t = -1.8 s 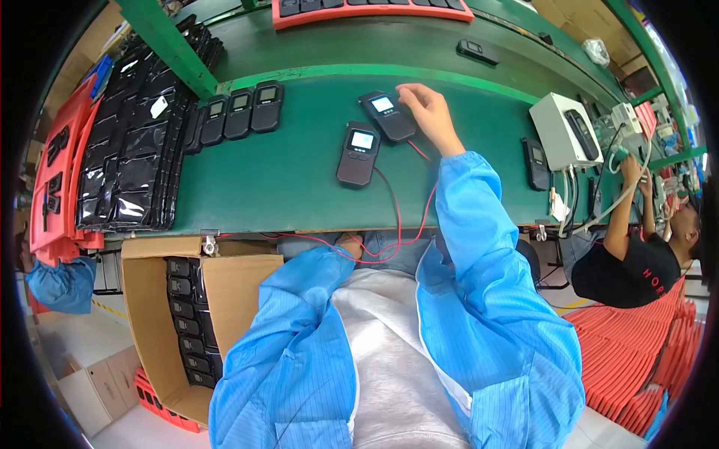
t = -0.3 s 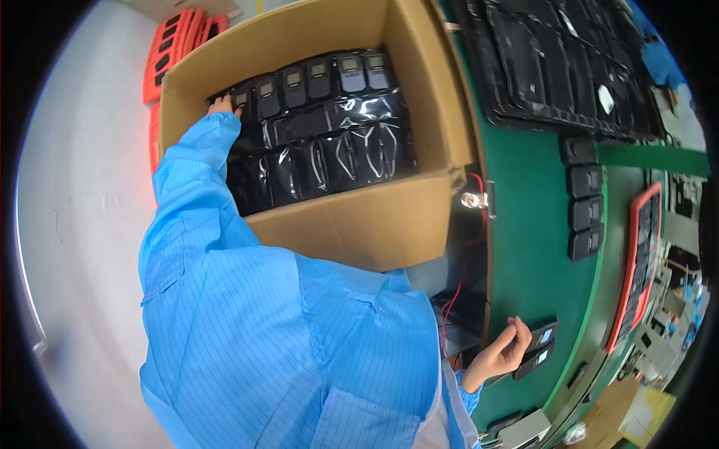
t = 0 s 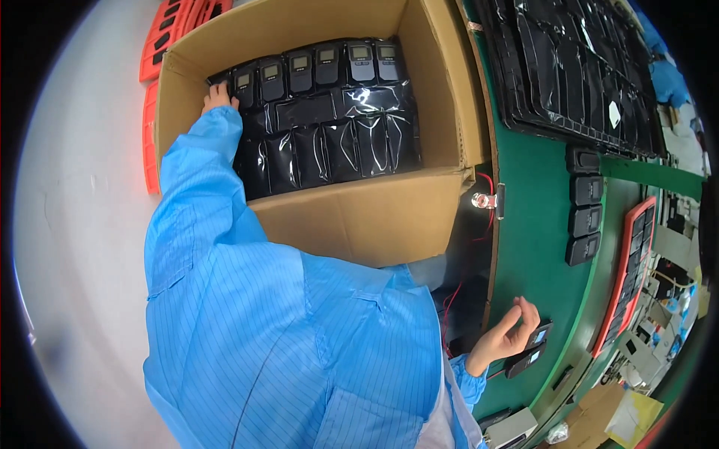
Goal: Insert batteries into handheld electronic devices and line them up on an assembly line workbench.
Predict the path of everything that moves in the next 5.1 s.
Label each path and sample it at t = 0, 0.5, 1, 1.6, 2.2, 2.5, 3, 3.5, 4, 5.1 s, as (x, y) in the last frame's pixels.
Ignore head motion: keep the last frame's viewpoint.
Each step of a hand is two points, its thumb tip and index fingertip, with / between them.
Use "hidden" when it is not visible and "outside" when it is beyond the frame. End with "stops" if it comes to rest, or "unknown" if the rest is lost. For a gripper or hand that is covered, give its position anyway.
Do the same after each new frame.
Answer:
bunch of three black handheld devices: (244, 88) (243, 87) (242, 85) (247, 80) (270, 66) (263, 49) (546, 230) (550, 254) (554, 243) (554, 243)
left hand: (237, 101)/(227, 85) (231, 97)/(215, 87) (228, 89)/(207, 90) (254, 91)/(233, 67) (280, 82)/(254, 52) (270, 53)/(254, 34) (537, 247)/(562, 196) (534, 228)/(560, 199) (484, 191)/(497, 191) (335, 68)/(316, 33)
right hand: (520, 307)/(521, 299) (525, 305)/(525, 296) (529, 304)/(527, 291) (524, 297)/(523, 287) (520, 297)/(519, 287) (514, 292)/(517, 284) (513, 291)/(517, 285) (504, 284)/(530, 274) (503, 286)/(533, 274) (500, 279)/(532, 266)

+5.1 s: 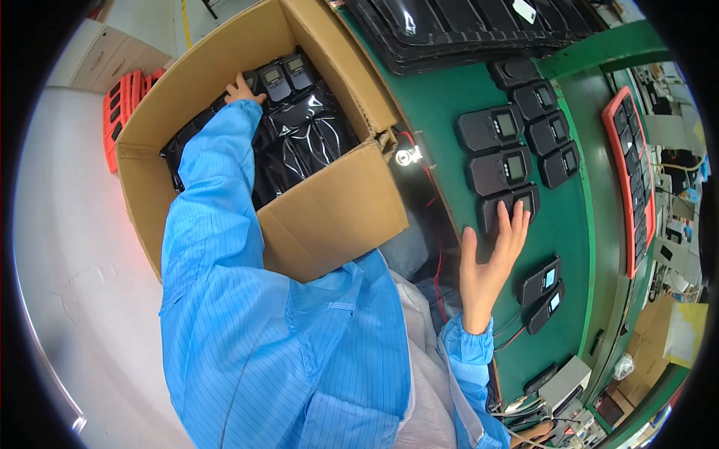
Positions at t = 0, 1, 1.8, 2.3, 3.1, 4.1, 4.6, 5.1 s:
bunch of three black handheld devices: (254, 86) (270, 71) (574, 207) (578, 216) (578, 221) (582, 215) stops
black handheld device with screen: (298, 72) (298, 72) (298, 72) (298, 72) (298, 72) (298, 72) (293, 63) (248, 56)
left hand: (265, 98)/(236, 75) (272, 84)/(254, 55) (563, 224)/(587, 168) (569, 207)/(597, 192) (539, 219)/(567, 213) (272, 80)/(273, 70) (303, 73)/(289, 50) (243, 83)/(237, 41)
right hand: (474, 232)/(502, 205) (462, 227)/(491, 202) (575, 277)/(580, 268) (570, 274)/(574, 266) (568, 273)/(581, 267) (484, 240)/(502, 208) (474, 229)/(492, 200) (471, 223)/(499, 190)

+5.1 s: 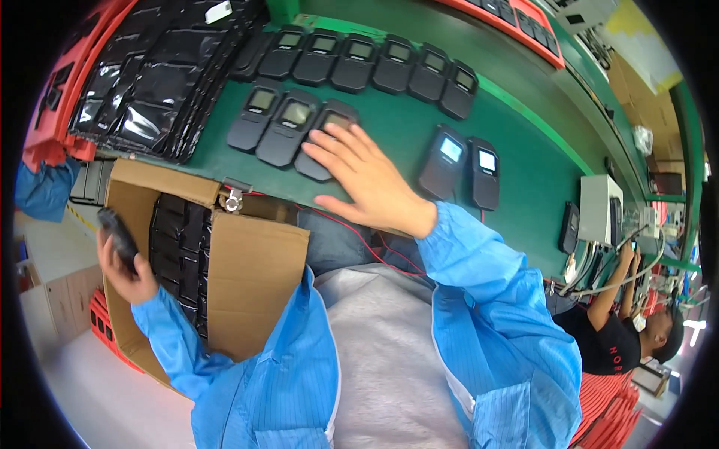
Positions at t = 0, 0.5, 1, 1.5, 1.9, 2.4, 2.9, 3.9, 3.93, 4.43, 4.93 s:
black handheld device with screen: (119, 239) (215, 194) (382, 148) stops
black plastic packing tray: (182, 258) (182, 258) (182, 258) (184, 255) (147, 281) (45, 188) (166, 29) (177, 22) (178, 22) (190, 31) (186, 35)
left hand: (135, 252)/(109, 236) (352, 166)/(358, 134) (164, 254)/(151, 249) (179, 262)/(174, 264) (124, 303)/(124, 308) unknown
right hand: (325, 191)/(310, 149) (346, 173)/(352, 123) (331, 196)/(329, 147) (344, 182)/(344, 136) (348, 185)/(342, 149) (352, 184)/(345, 157) (340, 186)/(334, 169) (341, 197)/(338, 183) (341, 197)/(338, 183) (353, 203)/(348, 189) (471, 176)/(492, 151)

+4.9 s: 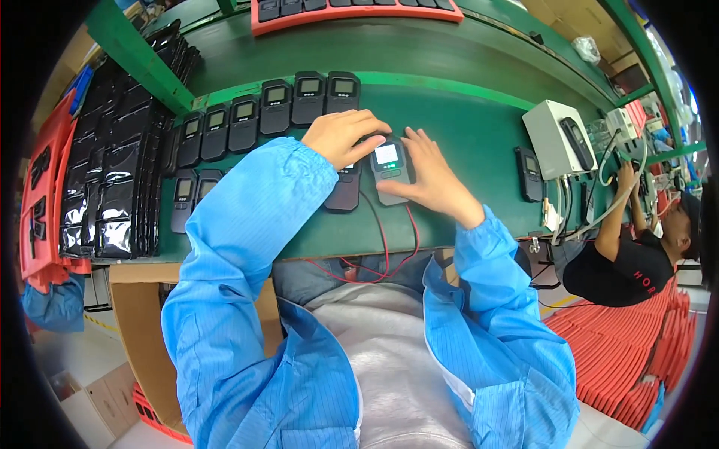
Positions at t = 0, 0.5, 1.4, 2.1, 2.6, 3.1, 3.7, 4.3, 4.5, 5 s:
black handheld device with screen: (390, 171) (389, 146) (394, 108) (470, 62) stops
black handheld device with screen: (281, 189) (281, 189) (281, 189) (281, 189) (281, 189) (281, 189) (281, 189) (281, 189) (281, 189) (273, 153)
black plastic packing tray: (121, 157) (121, 157) (121, 157) (121, 157) (104, 165) (114, 162) (116, 155) (117, 135) (113, 154) (113, 154)
yellow and green wired battery pair: hidden hidden (384, 140) (384, 140) (384, 140) (384, 140) (384, 140) (384, 140) (384, 140) (384, 86)
left hand: (377, 144)/(381, 131) (377, 121)/(381, 108) (354, 103)/(362, 91) (264, 86)/(270, 75) (118, 160)/(106, 152) (132, 144)/(119, 141) (119, 153)/(114, 151) (90, 143)/(86, 134) (232, 179)/(220, 151) (288, 161)/(264, 125)
right hand: (391, 171)/(404, 136) (388, 130)/(393, 125) (396, 94)/(399, 93) (426, 90)/(430, 77) (431, 88)/(433, 78) (438, 86)/(441, 79) (447, 83)/(453, 86) (429, 81)/(434, 86) (415, 102)/(411, 104) (366, 96)/(372, 87)

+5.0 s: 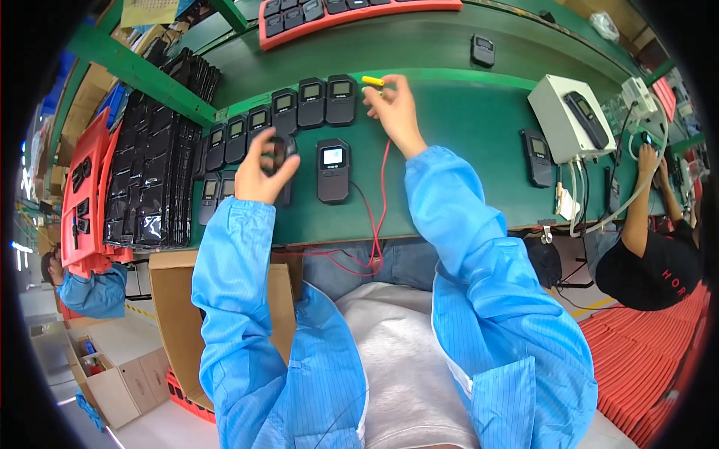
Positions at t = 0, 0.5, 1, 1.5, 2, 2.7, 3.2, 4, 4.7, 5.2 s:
black handheld device with screen: (277, 154) (319, 99) (311, 96) (318, 100) (320, 100) (316, 96) (318, 99) (319, 100) (316, 96) (252, 99)
yellow and green wired battery pair: (374, 85) (340, 99) (347, 104) (334, 106) (347, 116) (339, 108) (331, 112) (334, 103) hidden hidden
left hand: (296, 159)/(276, 130) (315, 90)/(308, 67) (304, 94)/(303, 72) (318, 103)/(315, 77) (325, 107)/(313, 74) (310, 94)/(307, 74) (313, 95)/(314, 76) (311, 95)/(318, 77) (319, 101)/(321, 78) (252, 96)/(259, 77)
right hand: (363, 96)/(370, 87) (349, 108)/(345, 90) (355, 109)/(346, 88) (348, 119)/(337, 94) (344, 129)/(342, 93) (351, 110)/(347, 95) (345, 115)/(341, 96) (341, 121)/(342, 96) (335, 124)/(344, 85) (343, 138)/(348, 125)

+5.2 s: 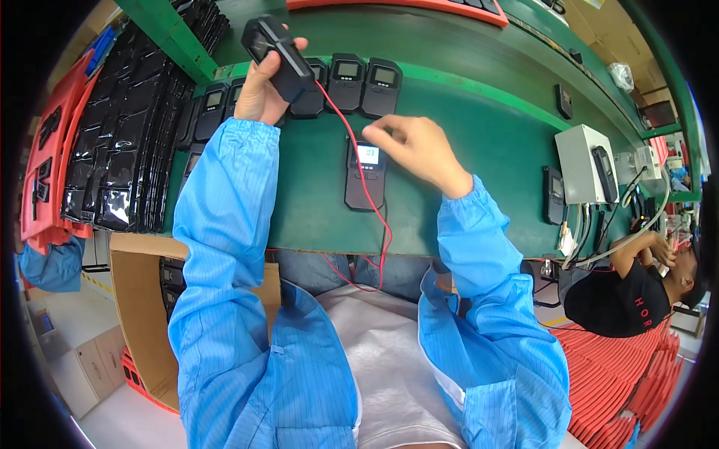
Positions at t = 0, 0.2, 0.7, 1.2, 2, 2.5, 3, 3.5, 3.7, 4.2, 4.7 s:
black handheld device with screen: (365, 173) (359, 169) (343, 175) (327, 190) (416, 95) (406, 104) (412, 100) (418, 93) (413, 93) (413, 91) (420, 90)
black handheld device with screen: (280, 58) (301, 59) (317, 64) (325, 75) (365, 165) stops
left hand: (278, 55)/(288, 34) (295, 56)/(300, 37) (330, 61)/(328, 46) (309, 50)/(320, 43) (365, 120)/(379, 124) (353, 103)/(364, 95) (285, 118)/(278, 91) (281, 181)/(242, 148) (297, 168)/(258, 139) (283, 158)/(252, 134) (295, 171)/(275, 141)
right hand: (374, 131)/(377, 116) (361, 144)/(361, 125) (365, 131)/(364, 106) (331, 213)/(327, 161) (436, 79)/(416, 80) (426, 81)/(404, 86) (436, 77)/(414, 82) (441, 73)/(417, 74) (440, 73)/(415, 73) (436, 74)/(415, 71) (445, 74)/(417, 78)

